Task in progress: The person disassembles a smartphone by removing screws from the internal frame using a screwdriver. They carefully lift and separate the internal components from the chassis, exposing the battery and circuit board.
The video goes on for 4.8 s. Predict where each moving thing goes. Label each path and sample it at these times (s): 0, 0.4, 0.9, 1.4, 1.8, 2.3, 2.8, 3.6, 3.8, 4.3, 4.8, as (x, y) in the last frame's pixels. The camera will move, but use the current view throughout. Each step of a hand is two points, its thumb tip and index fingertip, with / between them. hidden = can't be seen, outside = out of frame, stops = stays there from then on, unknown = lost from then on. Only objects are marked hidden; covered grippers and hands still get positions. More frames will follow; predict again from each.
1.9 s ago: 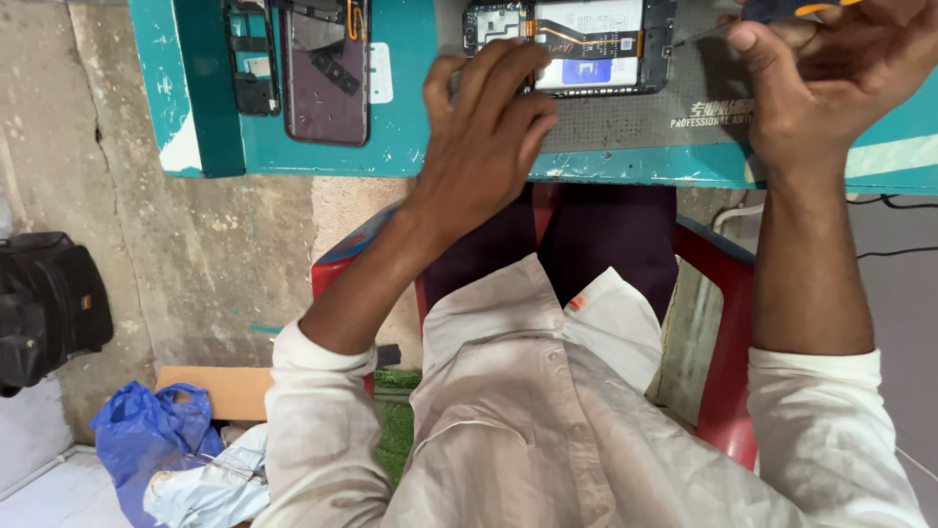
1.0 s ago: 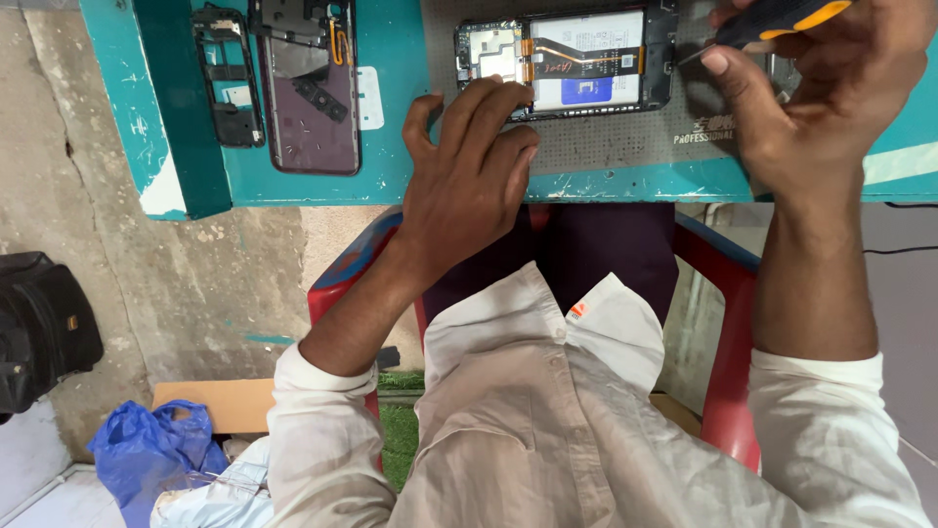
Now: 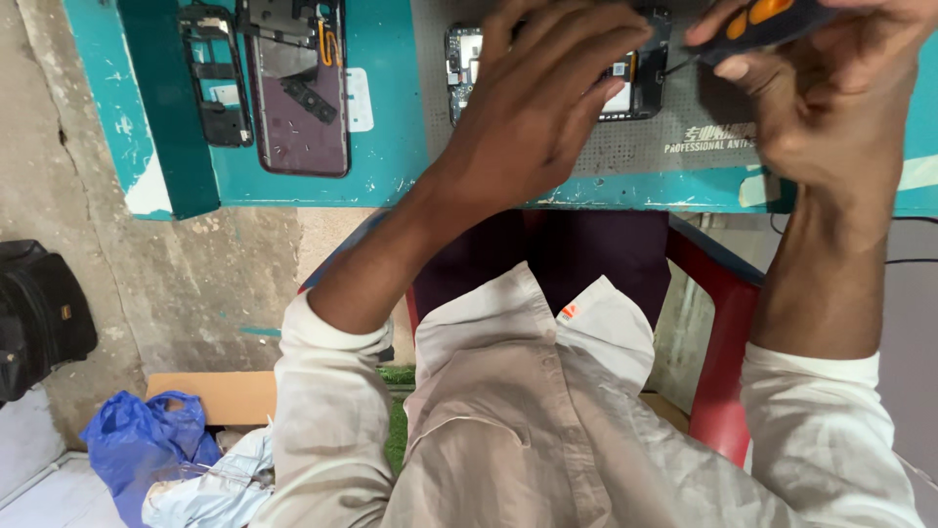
black and orange screwdriver: (755, 26) (751, 34) (722, 48) (727, 60) (747, 50) (750, 28) (686, 180) (685, 203) (688, 188) (738, 89) (737, 40)
left hand: (603, 88)/(633, 36) (600, 71)/(627, 38) (603, 63)/(632, 24) (593, 68)/(632, 21) (593, 78)/(627, 40) (603, 79)/(621, 35) (590, 193)/(607, 162) (590, 225)/(605, 198) (592, 216)/(605, 187) (631, 138)/(644, 99) (635, 96)/(639, 80)
right hand: (702, 86)/(812, 4) (746, 59)/(817, 2) (709, 76)/(746, 59) (711, 84)/(783, 19) (699, 87)/(816, 23) (706, 64)/(818, 19) (646, 211)/(715, 168) (654, 236)/(707, 186) (658, 210)/(717, 165) (708, 128)/(790, 46) (658, 103)/outside

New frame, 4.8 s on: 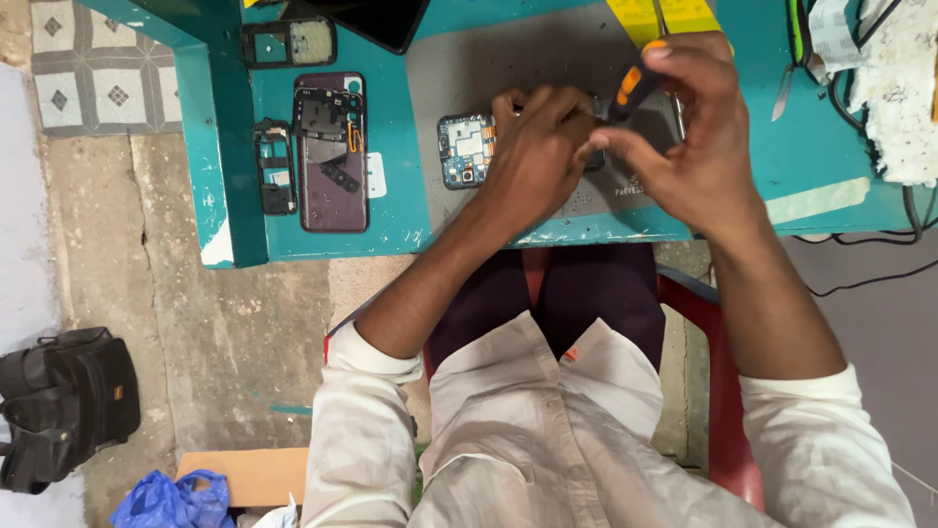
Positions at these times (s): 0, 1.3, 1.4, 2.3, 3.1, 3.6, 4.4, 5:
black and orange screwdriver: (633, 88) (631, 83) (631, 83) (686, 61) (677, 52) (668, 56) (656, 51) (649, 44)
left hand: (593, 145)/(594, 135) (600, 142)/(596, 125) (601, 146)/(597, 119) (597, 139)/(593, 132) (528, 184)/(523, 173) (525, 184)/(522, 177) (525, 181)/(522, 172) (524, 180)/(519, 163)
right hand: (600, 137)/(652, 52) (613, 131)/(642, 59) (603, 120)/(641, 50) (655, 100)/(765, 29) (635, 88)/(710, 25) (628, 88)/(701, 25) (620, 95)/(679, 25) (618, 90)/(670, 13)

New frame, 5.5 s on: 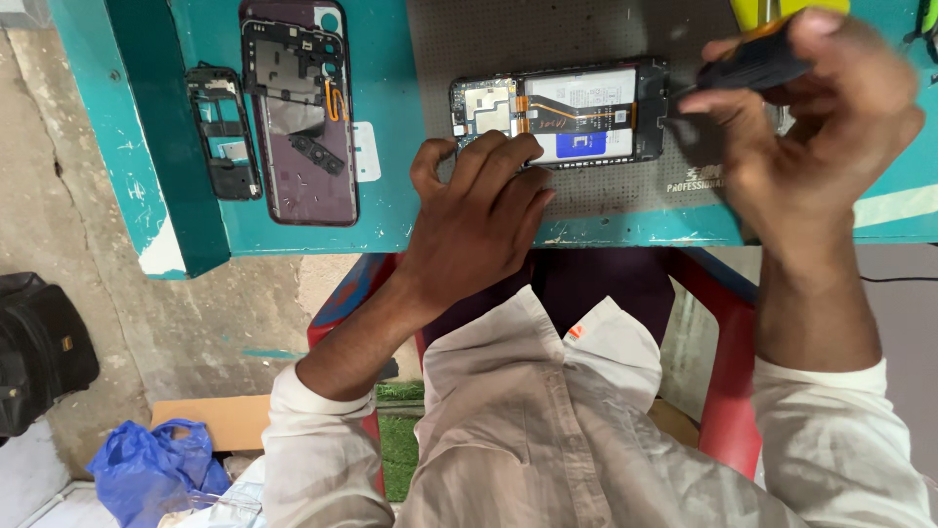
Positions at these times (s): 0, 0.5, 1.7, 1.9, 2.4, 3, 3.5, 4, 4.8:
black and orange screwdriver: (755, 65) (774, 62) (777, 64) (784, 60) (762, 69) (758, 65) (755, 55) (718, 71) (828, 56)
left hand: (550, 199)/(540, 181) (546, 200)/(541, 181) (547, 201)/(542, 180) (549, 200)/(540, 184) (543, 199)/(542, 188) (651, 96)/(661, 82) (660, 84)/(658, 86) (664, 85)/(669, 76) (668, 107)/(663, 97)
right hand: (718, 76)/(807, 37) (729, 103)/(846, 35) (706, 110)/(874, 33) (721, 106)/(894, 15) (721, 117)/(869, 31) (702, 105)/(891, 39) (724, 106)/(872, 28) (715, 109)/(842, 39) (770, 81)/outside

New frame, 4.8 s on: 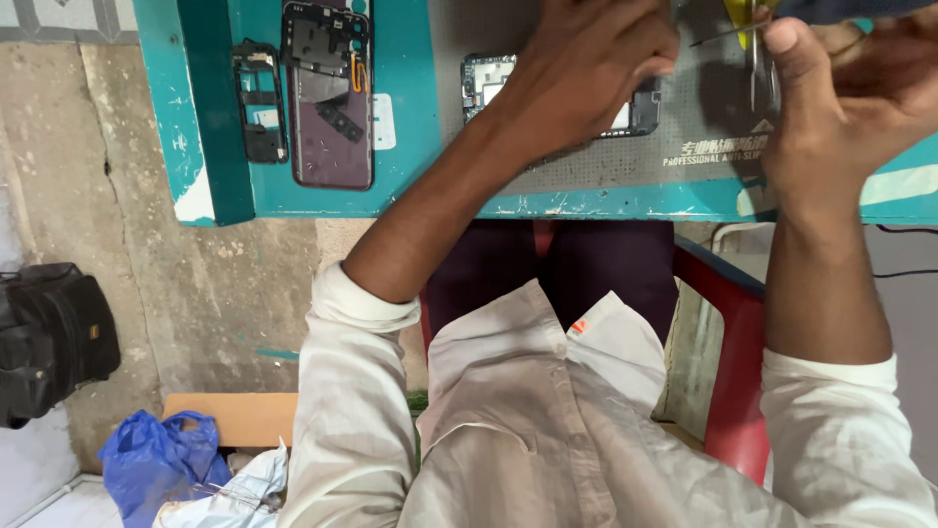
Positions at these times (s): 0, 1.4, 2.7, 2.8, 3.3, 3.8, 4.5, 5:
black and orange screwdriver: (813, 9) outside outside outside outside outside outside outside
left hand: (667, 65)/(662, 57) (505, 177)/(514, 174) (493, 179)/(520, 163) (493, 178)/(520, 161) (491, 178)/(520, 160) stops
right hand: (763, 42)/outside (704, 12)/outside (688, 15)/outside (702, 8)/outside (698, 9)/outside (707, 12)/outside (709, 18)/outside (716, 27)/outside

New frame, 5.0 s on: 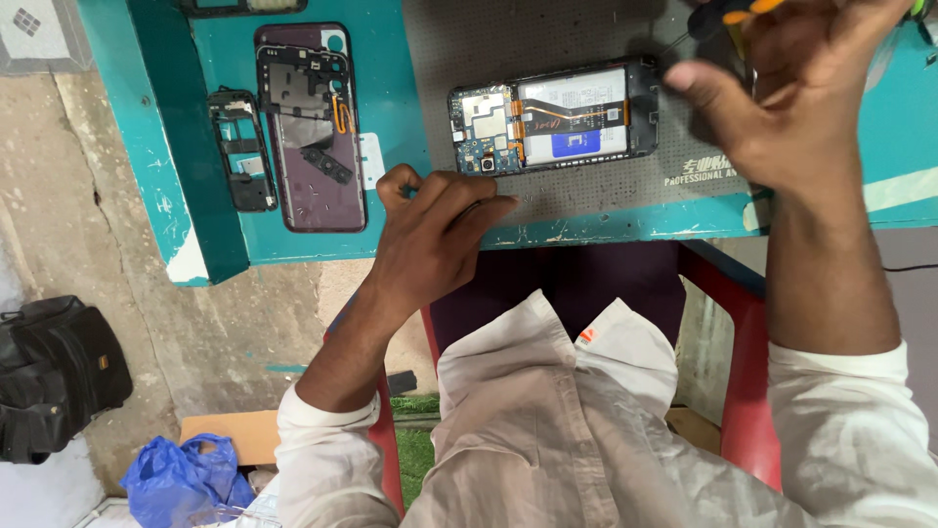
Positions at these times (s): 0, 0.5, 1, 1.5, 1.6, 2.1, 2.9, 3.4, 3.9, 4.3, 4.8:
black and orange screwdriver: (728, 13) (734, 13) (738, 14) (728, 13) (730, 19) (773, 18) (738, 19) (716, 21) outside outside outside
left hand: (477, 219)/(509, 202) (475, 219)/(510, 202) (483, 205)/(515, 191) (655, 58)/(663, 44) (656, 62)/(659, 52) (667, 59)/(664, 43) (663, 60)/(652, 54) (652, 67)/(651, 51) (665, 59)/(654, 44) stops
right hand: (710, 53)/outside (696, 67)/outside (717, 62)/outside (711, 66)/outside (699, 75)/outside (712, 53)/outside (707, 56)/outside (692, 60)/outside (700, 37)/outside (679, 44)/outside (683, 49)/outside

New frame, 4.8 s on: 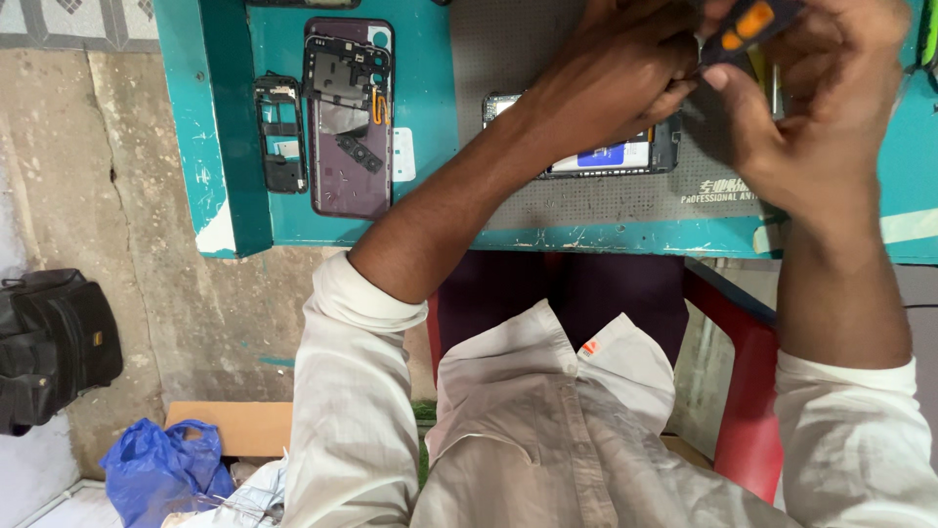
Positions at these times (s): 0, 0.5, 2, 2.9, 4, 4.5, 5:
black and orange screwdriver: (747, 26) (822, 19) (776, 38) (749, 52) (732, 55) (729, 57) (712, 65)
left hand: (682, 86)/(674, 74) (690, 85)/(669, 77) (636, 94)/(632, 88) (568, 189)/(567, 196) (590, 157)/(600, 163) (658, 41)/(655, 42) (696, 86)/(707, 60)
right hand: (708, 72)/(788, 3) (791, 62)/(856, 16) (763, 85)/(862, 30) (706, 94)/(831, 28) (694, 98)/(768, 36) (699, 90)/(767, 46) (695, 98)/(746, 65)

